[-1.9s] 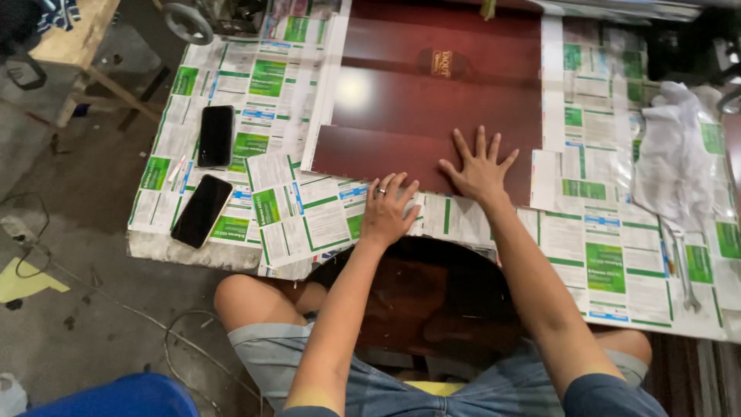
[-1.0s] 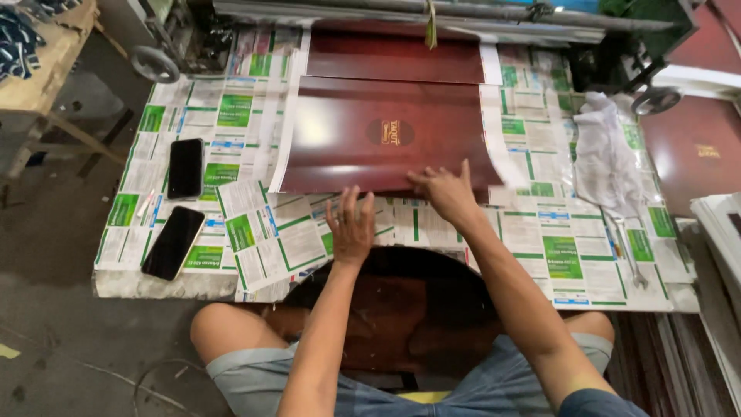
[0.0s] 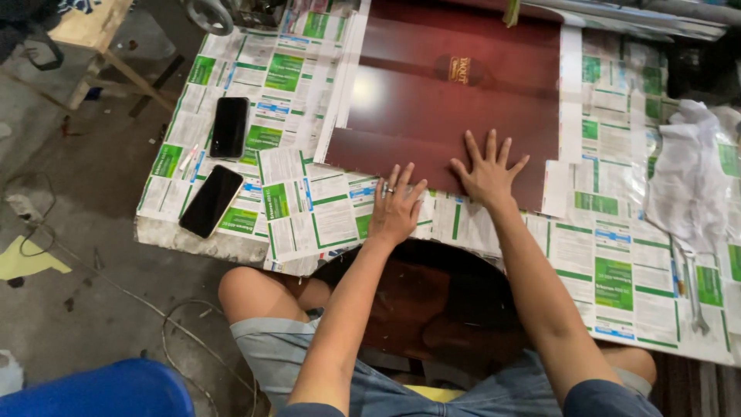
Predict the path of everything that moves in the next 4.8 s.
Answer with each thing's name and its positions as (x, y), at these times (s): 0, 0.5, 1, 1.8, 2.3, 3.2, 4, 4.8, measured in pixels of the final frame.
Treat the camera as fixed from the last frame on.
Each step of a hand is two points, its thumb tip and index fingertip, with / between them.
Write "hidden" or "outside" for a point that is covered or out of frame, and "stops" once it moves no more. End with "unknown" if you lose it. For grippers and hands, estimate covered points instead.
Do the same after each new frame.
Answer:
dark red printed sheet: (460, 70) (462, 36) (462, 36) hidden hidden hidden hidden hidden
dark red printed sheet: (434, 164) (434, 164) (461, 137) (458, 87) (472, 49) (471, 21) hidden hidden
dark red printed sheet: hidden hidden hidden (460, 166) (460, 166) (460, 109) (462, 62) (467, 46)
dark red printed sheet: hidden hidden hidden hidden hidden (434, 178) (434, 178) (473, 133)
left hand: (419, 203)/(425, 180) (411, 198)/(410, 172) (429, 186)/(440, 172) (429, 213)/(429, 187) (418, 200)/(418, 178) (428, 214)/(425, 191) (411, 192)/(408, 172) (421, 219)/(428, 194)
right hand: (452, 162)/(469, 132) (435, 167)/(451, 131) (483, 175)/(471, 158) (443, 185)/(463, 151) (451, 151)/(475, 120) (474, 179)/(465, 164) (442, 163)/(463, 130) (476, 181)/(468, 160)

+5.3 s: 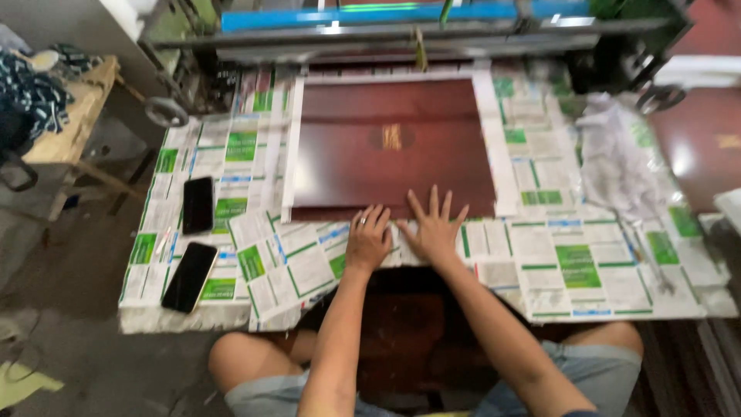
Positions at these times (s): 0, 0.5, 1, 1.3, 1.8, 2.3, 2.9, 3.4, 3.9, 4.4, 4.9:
dark red printed sheet: (391, 138) (395, 97) (399, 80) (399, 80) (399, 80) (399, 80) hidden hidden hidden hidden hidden
dark red printed sheet: (382, 213) (382, 213) (382, 213) (398, 166) (397, 140) (401, 125) (396, 113) (396, 83) (390, 78) (390, 78) hidden
dark red printed sheet: hidden hidden hidden (385, 198) (385, 198) (385, 198) (385, 198) (385, 198) (386, 161) (386, 158) (391, 137)
right hand: (396, 227)/(409, 195) (397, 192)/(412, 162) (399, 236)/(404, 197) (433, 203)/(412, 184) (431, 211)/(418, 190) (406, 212)/(417, 181) (400, 200)/(414, 168) (398, 174)/(414, 142) (417, 226)/(403, 196) (414, 213)/(402, 195) (414, 213)/(414, 188)

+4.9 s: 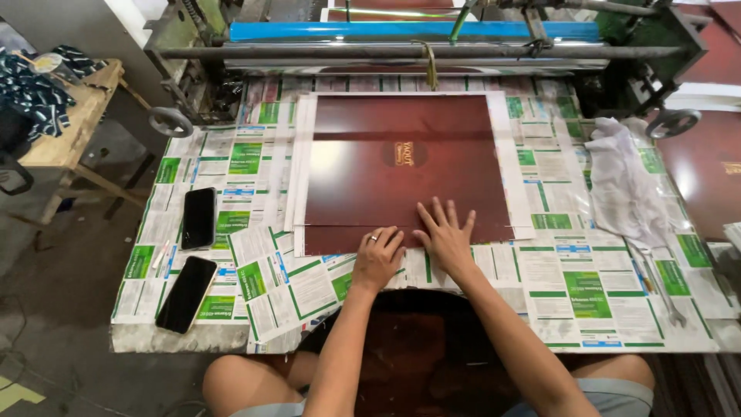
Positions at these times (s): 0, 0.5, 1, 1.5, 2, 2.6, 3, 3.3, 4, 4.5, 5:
dark red printed sheet: (403, 155) (405, 127) (403, 95) (403, 95) hidden hidden hidden hidden hidden hidden hidden
dark red printed sheet: (399, 236) (399, 236) (399, 236) (406, 159) (404, 150) (399, 112) (392, 95) (392, 95) hidden hidden hidden
dark red printed sheet: hidden hidden hidden (387, 210) (387, 210) (387, 210) (387, 210) (389, 169) (411, 145) (405, 127) (400, 95)
dark red printed sheet: hidden hidden hidden hidden hidden hidden hidden hidden hidden (396, 211) (393, 169)
left hand: (403, 249)/(400, 233) (402, 248)/(400, 232) (397, 244)/(397, 231) (401, 250)/(406, 236) (406, 245)/(404, 227) (403, 243)/(401, 224) (386, 234)/(381, 220) (387, 233)/(388, 215) (402, 232)/(400, 216) (398, 233)/(380, 211) (395, 229)/(376, 213)
right hand: (418, 229)/(419, 203) (404, 210)/(416, 179) (401, 201)/(412, 169) (442, 203)/(430, 187) (414, 237)/(424, 206) (407, 195)/(419, 166) (408, 239)/(413, 193) (422, 226)/(418, 200) (427, 226)/(438, 195) (416, 209)/(429, 180) (423, 229)/(417, 200)

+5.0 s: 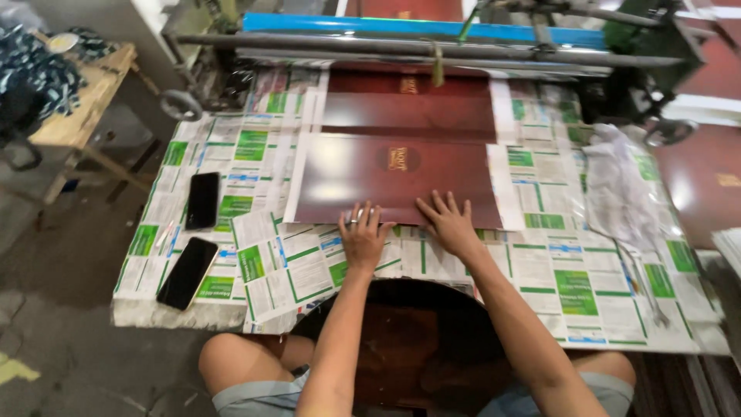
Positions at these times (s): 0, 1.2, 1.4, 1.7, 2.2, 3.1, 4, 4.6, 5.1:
dark red printed sheet: (397, 166) (420, 127) (419, 109) (418, 97) (418, 97) hidden hidden hidden hidden
dark red printed sheet: hidden (414, 160) (414, 160) (414, 160) (416, 164) (408, 115) (413, 99) stops
dark red printed sheet: hidden hidden hidden hidden (395, 205) (395, 205) (401, 189) (402, 179) (404, 146)
left hand: (394, 224)/(378, 207) (401, 236)/(400, 209) (398, 230)/(399, 206) (386, 230)/(393, 213) (388, 241)/(393, 229) (400, 235)/(396, 213) (390, 226)/(389, 206) (400, 228)/(396, 209) (399, 226)/(395, 201)
right hand: (422, 227)/(419, 198) (419, 203)/(433, 176) (418, 186)/(433, 158) (412, 203)/(429, 169) (421, 209)/(425, 193) (413, 198)/(431, 169) (421, 217)/(421, 194) (425, 217)/(428, 193) (421, 225)/(432, 199)

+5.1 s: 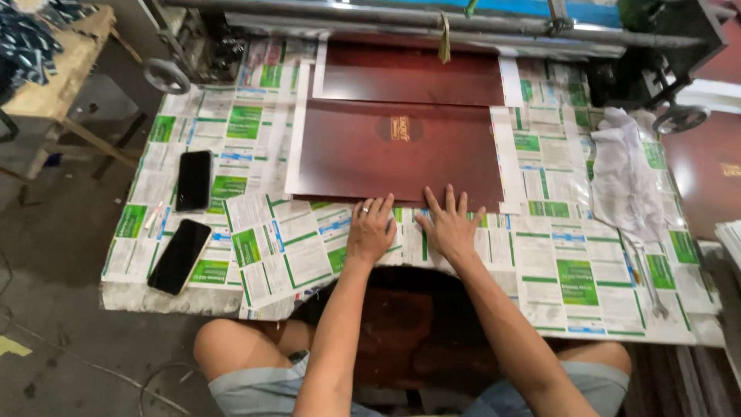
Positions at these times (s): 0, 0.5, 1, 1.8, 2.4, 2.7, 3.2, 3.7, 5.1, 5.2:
dark red printed sheet: (399, 134) (404, 123) (412, 102) (404, 64) (404, 64) hidden hidden hidden hidden hidden
dark red printed sheet: hidden (396, 189) (396, 189) (388, 148) (401, 137) (399, 129) (395, 112) (393, 99) hidden hidden
dark red printed sheet: hidden hidden hidden hidden hidden hidden (390, 193) (390, 193) (400, 137) (398, 136)
left hand: (393, 219)/(389, 192) (390, 217)/(396, 192) (389, 213)/(390, 193) (375, 207)/(374, 199) (398, 231)/(391, 210) (393, 225)/(389, 208) (393, 223)/(389, 202) (392, 222)/(382, 197) (397, 224)/(394, 206) (396, 223)/(394, 207)
right hand: (416, 216)/(428, 188) (402, 215)/(417, 185) (405, 192)/(421, 163) (409, 221)/(410, 179) (426, 207)/(418, 184) (406, 219)/(421, 189) (407, 194)/(421, 164) (409, 178)/(421, 150) (416, 211)/(419, 187) (414, 214)/(423, 184)

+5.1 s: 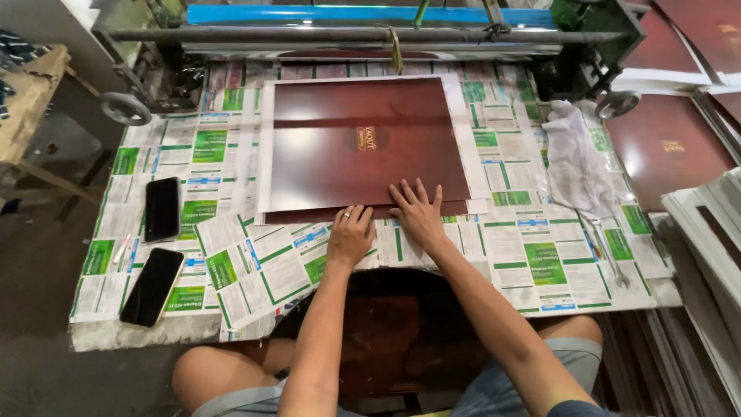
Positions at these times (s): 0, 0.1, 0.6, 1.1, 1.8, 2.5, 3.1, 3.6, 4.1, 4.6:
dark red printed sheet: (367, 140) (364, 140) (368, 126) (364, 103) (362, 88) hidden hidden hidden hidden hidden
dark red printed sheet: (365, 213) (365, 213) (365, 213) (365, 213) (361, 160) (371, 144) (364, 117) (357, 83) (367, 96) hidden
dark red printed sheet: hidden hidden hidden hidden hidden (366, 203) (366, 203) (366, 203) (356, 152) (355, 145)
left hand: (374, 224)/(369, 208) (373, 224)/(370, 209) (372, 223)/(370, 207) (371, 222)/(369, 206) (367, 224)/(360, 208) (377, 233)/(373, 216) (375, 228)/(373, 211) (371, 217)/(367, 200) (359, 216)/(363, 204) (366, 216)/(373, 199)
right hand: (392, 211)/(391, 187) (389, 214)/(395, 184) (386, 205)/(401, 173) (377, 181)/(395, 151) (387, 230)/(393, 190) (392, 219)/(400, 188) (381, 203)/(391, 171) (372, 185)/(386, 152) (388, 209)/(383, 185) (399, 187)/(399, 177)

